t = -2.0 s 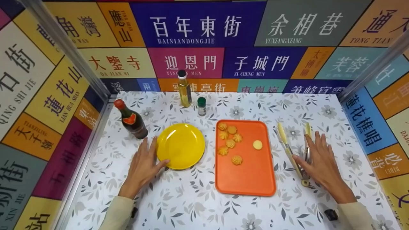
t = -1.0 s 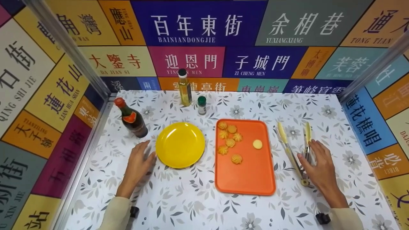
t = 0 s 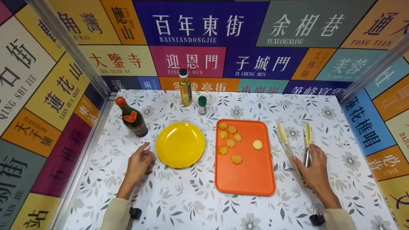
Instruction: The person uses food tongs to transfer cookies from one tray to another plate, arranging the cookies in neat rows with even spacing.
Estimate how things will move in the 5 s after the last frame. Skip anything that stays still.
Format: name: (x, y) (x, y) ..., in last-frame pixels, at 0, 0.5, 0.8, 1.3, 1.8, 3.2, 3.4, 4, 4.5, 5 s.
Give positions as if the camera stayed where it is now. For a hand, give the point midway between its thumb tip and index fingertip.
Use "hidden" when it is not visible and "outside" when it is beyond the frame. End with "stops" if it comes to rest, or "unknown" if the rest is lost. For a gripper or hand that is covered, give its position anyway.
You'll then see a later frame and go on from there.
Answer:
metal tongs with yellow tips: (298, 151) (298, 151) (298, 151) (297, 151) (297, 151) (298, 152) (298, 150) (301, 146) (298, 145) (294, 144)
left hand: (156, 145) (159, 145) (160, 144) (162, 144) (165, 145) stops
right hand: (305, 148) (307, 147) (305, 148) (302, 150) (302, 150) (300, 155) (300, 154) (303, 149) (299, 150) (296, 149)

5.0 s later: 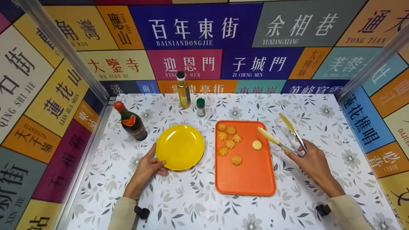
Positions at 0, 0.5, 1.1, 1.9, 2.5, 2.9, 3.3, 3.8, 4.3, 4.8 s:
metal tongs with yellow tips: (293, 143) (289, 144) (285, 150) (285, 143) stops

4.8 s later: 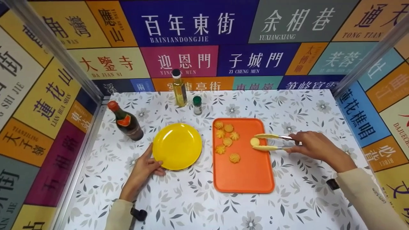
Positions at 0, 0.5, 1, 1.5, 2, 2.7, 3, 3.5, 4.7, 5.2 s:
metal tongs with yellow tips: (282, 142) (281, 144) (280, 144) (274, 142) (273, 140) (272, 137) (271, 137) (270, 135) (263, 134) (259, 134)
pale smooth round cookie: (255, 142) (255, 142) (254, 142) (250, 138) (249, 135) (247, 133) (246, 133) (245, 132) (238, 132) (234, 133)
right hand: (291, 143) (290, 146) (289, 145) (284, 143) (283, 140) (281, 138) (281, 137) (280, 137) (274, 135) (270, 133)

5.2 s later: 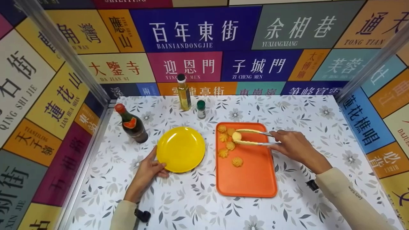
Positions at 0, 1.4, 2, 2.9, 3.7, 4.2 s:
metal tongs with yellow tips: (261, 139) (252, 138) (248, 137) (240, 132) (230, 130) (222, 132)
pale smooth round cookie: (237, 137) (227, 137) (223, 136) (216, 132) (207, 131) (200, 133)
right hand: (273, 137) (263, 138) (259, 137) (251, 132) (241, 129) (234, 131)

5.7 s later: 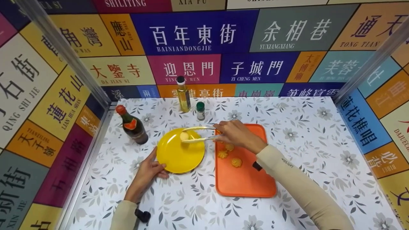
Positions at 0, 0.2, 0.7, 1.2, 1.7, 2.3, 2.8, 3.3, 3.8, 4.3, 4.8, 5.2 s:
metal tongs with yellow tips: (206, 134) (205, 134) (202, 136) (198, 137) (197, 137) (194, 138) (193, 138) (193, 139) (199, 138) (206, 137) (213, 135) (219, 134)
pale smooth round cookie: (185, 136) (183, 137) (180, 140) (176, 141) (175, 140) (172, 141) stops
right hand: (217, 133) (216, 134) (211, 135) (207, 136) (206, 137) (202, 137) (201, 138) (202, 139) (206, 138) (215, 137) (223, 136) (228, 132)

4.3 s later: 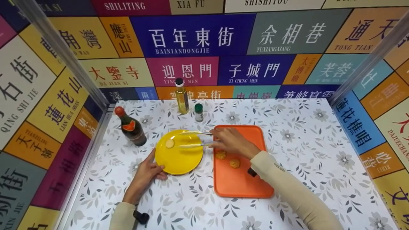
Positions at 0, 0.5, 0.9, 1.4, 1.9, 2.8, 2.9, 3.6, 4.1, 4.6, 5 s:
metal tongs with yellow tips: (204, 139) (211, 136) (217, 135) (225, 137) (231, 138) (242, 140) (242, 140) (248, 141) (251, 144) (255, 146) (257, 149)
right hand: (213, 138) (222, 137) (226, 134) (233, 136) (240, 139) (251, 143) (253, 143) (257, 142) (262, 145) (265, 146) (268, 150)

